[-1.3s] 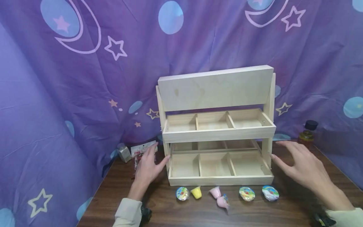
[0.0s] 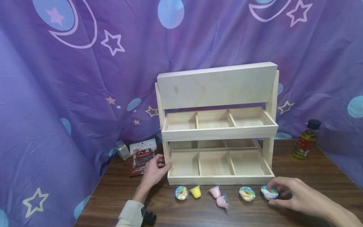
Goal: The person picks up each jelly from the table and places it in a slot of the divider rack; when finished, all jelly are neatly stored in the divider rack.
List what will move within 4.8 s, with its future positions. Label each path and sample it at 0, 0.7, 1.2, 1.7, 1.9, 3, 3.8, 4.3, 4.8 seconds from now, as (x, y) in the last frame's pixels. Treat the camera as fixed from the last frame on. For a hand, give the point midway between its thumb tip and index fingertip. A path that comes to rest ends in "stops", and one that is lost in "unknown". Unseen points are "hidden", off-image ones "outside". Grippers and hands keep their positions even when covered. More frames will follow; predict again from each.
white jelly cup: (269, 192) (268, 187) (256, 170) (243, 164) (240, 164) stops
right hand: (271, 194) (268, 188) (257, 172) (243, 162) (240, 163) (238, 165) (245, 180) (246, 190) (246, 193)

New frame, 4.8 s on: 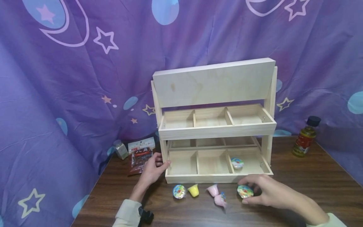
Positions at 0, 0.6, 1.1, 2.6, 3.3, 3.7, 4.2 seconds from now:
orange-yellow jelly cup: (245, 192) (245, 190) (244, 187) (250, 164) stops
right hand: (244, 192) (244, 190) (243, 187) (248, 164) (249, 164) (248, 161) (227, 185)

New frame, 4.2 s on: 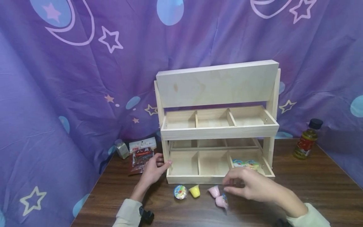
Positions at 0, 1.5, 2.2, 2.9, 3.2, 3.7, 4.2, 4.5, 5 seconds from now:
pink jelly cup: (221, 201) (221, 192) (225, 164) stops
right hand: (228, 186) (222, 192) (225, 165) (222, 165) (223, 165) (224, 165) (222, 165) (216, 173) (214, 193)

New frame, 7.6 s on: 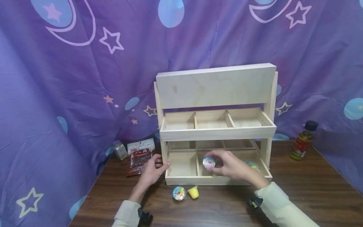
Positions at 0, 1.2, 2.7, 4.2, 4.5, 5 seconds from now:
right hand: (211, 163) (213, 165) (205, 173) (201, 199) (198, 197) (194, 186)

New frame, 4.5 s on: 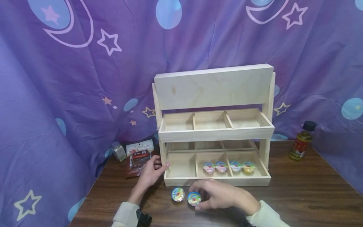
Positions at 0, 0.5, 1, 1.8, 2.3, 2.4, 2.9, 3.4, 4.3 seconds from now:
yellow jelly cup: (194, 199) (190, 187) (186, 168) (188, 168) stops
right hand: (197, 198) (193, 187) (189, 169) (190, 168) (191, 169) (191, 169) (192, 169) (190, 165) (182, 197)

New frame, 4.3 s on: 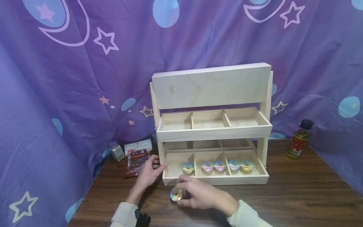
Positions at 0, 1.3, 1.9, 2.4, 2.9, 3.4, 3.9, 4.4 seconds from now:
jelly cup with colorful lid: (176, 195) (178, 200) (178, 201) (179, 179) (180, 166) (177, 168) stops
right hand: (180, 196) (183, 202) (182, 202) (181, 180) (182, 165) (179, 167) stops

